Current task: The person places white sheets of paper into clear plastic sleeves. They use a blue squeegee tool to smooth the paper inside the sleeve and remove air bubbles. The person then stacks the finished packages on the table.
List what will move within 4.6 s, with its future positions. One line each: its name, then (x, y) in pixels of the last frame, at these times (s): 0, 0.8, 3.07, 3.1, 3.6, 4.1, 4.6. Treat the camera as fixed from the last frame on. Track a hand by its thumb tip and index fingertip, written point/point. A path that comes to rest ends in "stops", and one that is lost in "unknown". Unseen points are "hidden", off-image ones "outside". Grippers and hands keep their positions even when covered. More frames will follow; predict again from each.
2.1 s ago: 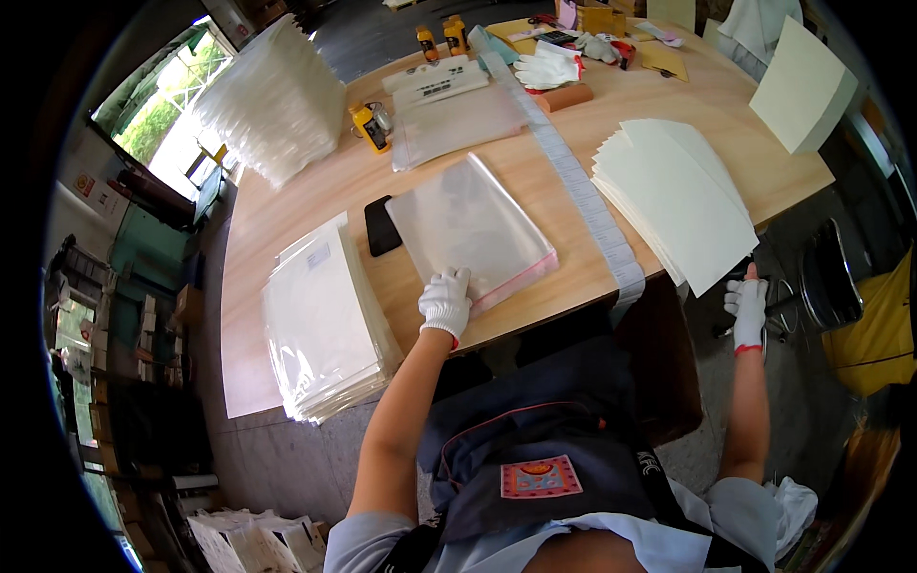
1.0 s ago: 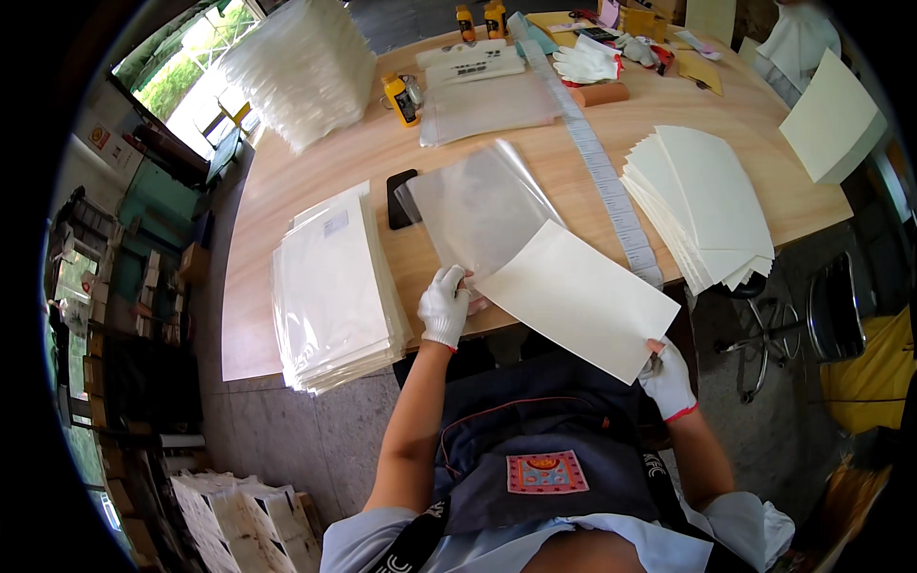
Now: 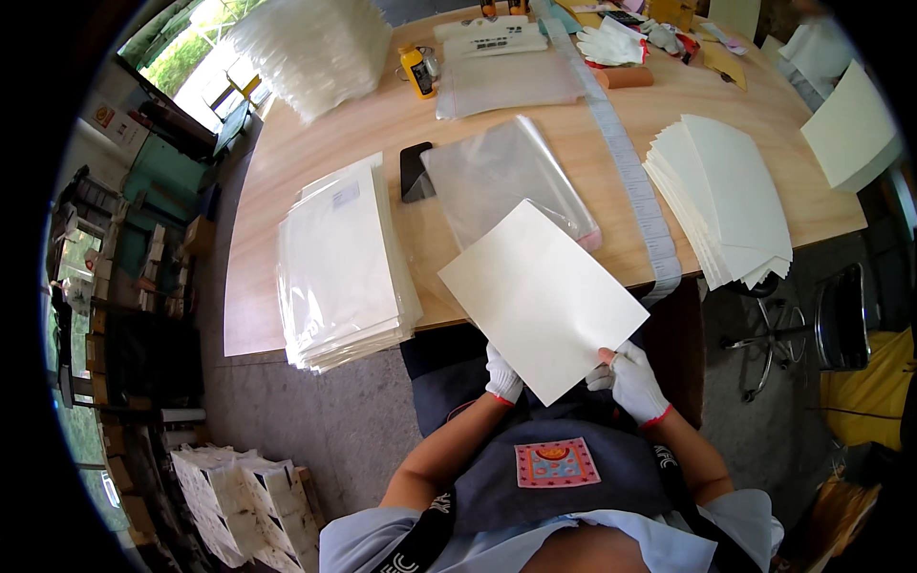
white paper sheet: (545, 298) (533, 291) (534, 242) (536, 242) (516, 250) stops
clear plastic sleeve: (527, 289) (520, 291) (534, 246) (536, 244) (513, 250) stops
long strip of labels: (623, 152) (623, 152) (623, 152) (623, 152) (637, 179) (643, 195) (623, 182)
left hand: (510, 327)/(525, 320) (478, 319)/(472, 312) (501, 336)/(494, 333) (500, 335)/(491, 334) (479, 337)/(481, 333) (623, 321)/(624, 321) (590, 334)/(596, 334)
right hand: (604, 351)/(599, 351) (603, 342)/(597, 344) (608, 309)/(617, 300) (605, 308)/(616, 300) (654, 294)/(660, 298) (666, 336)/(673, 332) (635, 321)/(638, 316)

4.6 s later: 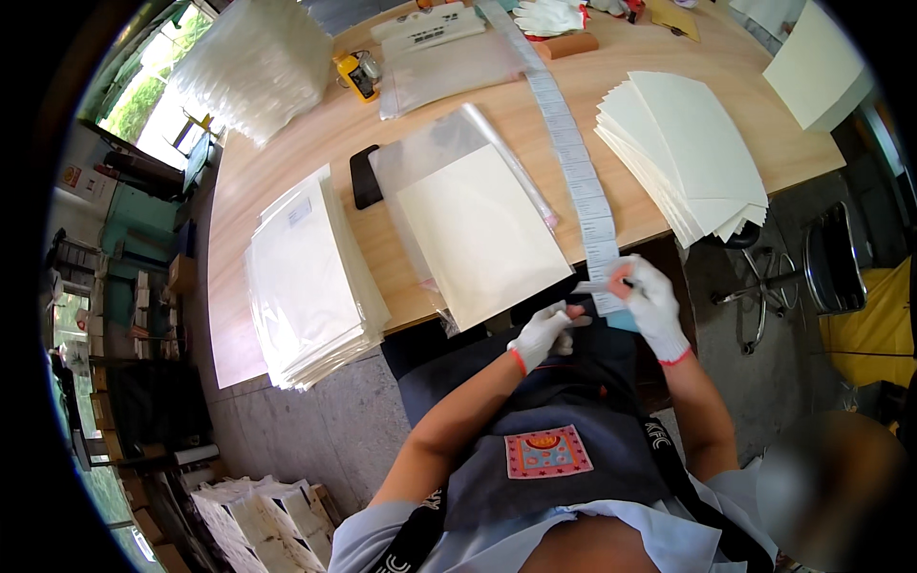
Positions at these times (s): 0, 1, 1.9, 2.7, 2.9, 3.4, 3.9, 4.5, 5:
white paper sheet: (480, 236) (475, 283) (300, 285) (302, 276) stops
clear plastic sleeve: (477, 238) (475, 285) (300, 285) (302, 276) stops
long strip of labels: (570, 150) (567, 129) stops
small printed label: (592, 286) (483, 216) (297, 217) stops
white paper sheet: hidden hidden hidden hidden hidden hidden (699, 141) (705, 138) (707, 177)
left hand: (565, 311)/(572, 310) (461, 371)/(467, 364) (272, 365)/(258, 354) (459, 450)/(464, 448) (462, 477)/(468, 477) (446, 467)/(451, 467) (396, 385)/(400, 382) (408, 390)/(413, 387) (460, 300)/(455, 278)
right hand: (604, 292)/(607, 287) (512, 220)/(524, 210) (370, 298)/(389, 304) (633, 409)/(636, 407) (628, 403)/(630, 403) (605, 397)/(605, 399) (687, 279)/(687, 280) (691, 191)/(696, 187) (747, 250)/(742, 253)

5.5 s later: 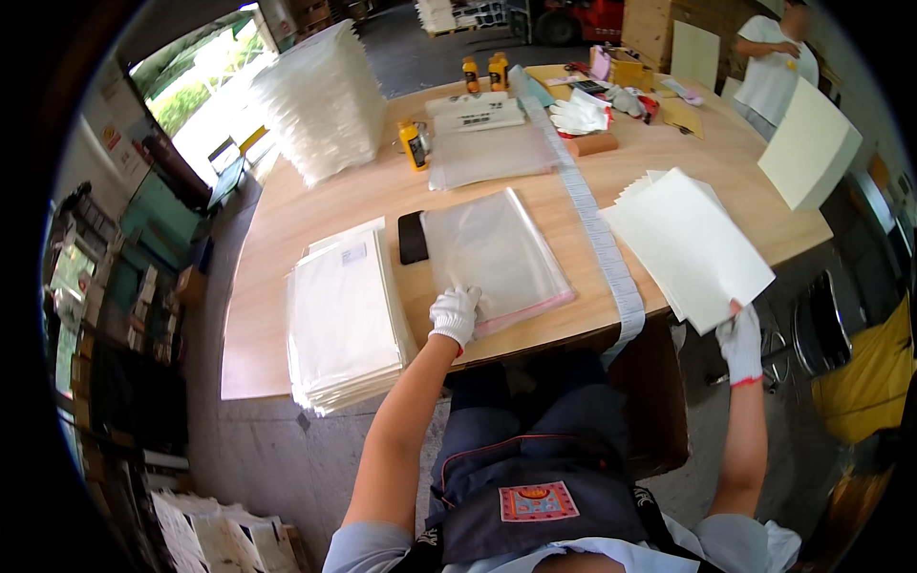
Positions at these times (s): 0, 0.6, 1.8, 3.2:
white paper sheet: (695, 246) (559, 325) (507, 304) (496, 309)
clear plastic sleeve: (494, 258) (483, 255) (505, 310) (498, 318)
left hand: (468, 314)/(471, 298) (451, 308)/(455, 298) (512, 393)/(516, 392) (458, 402)/(455, 403)
right hand: (729, 299)/(727, 290) (619, 364)/(616, 355) (562, 364)/(549, 357) (670, 429)/(676, 428)

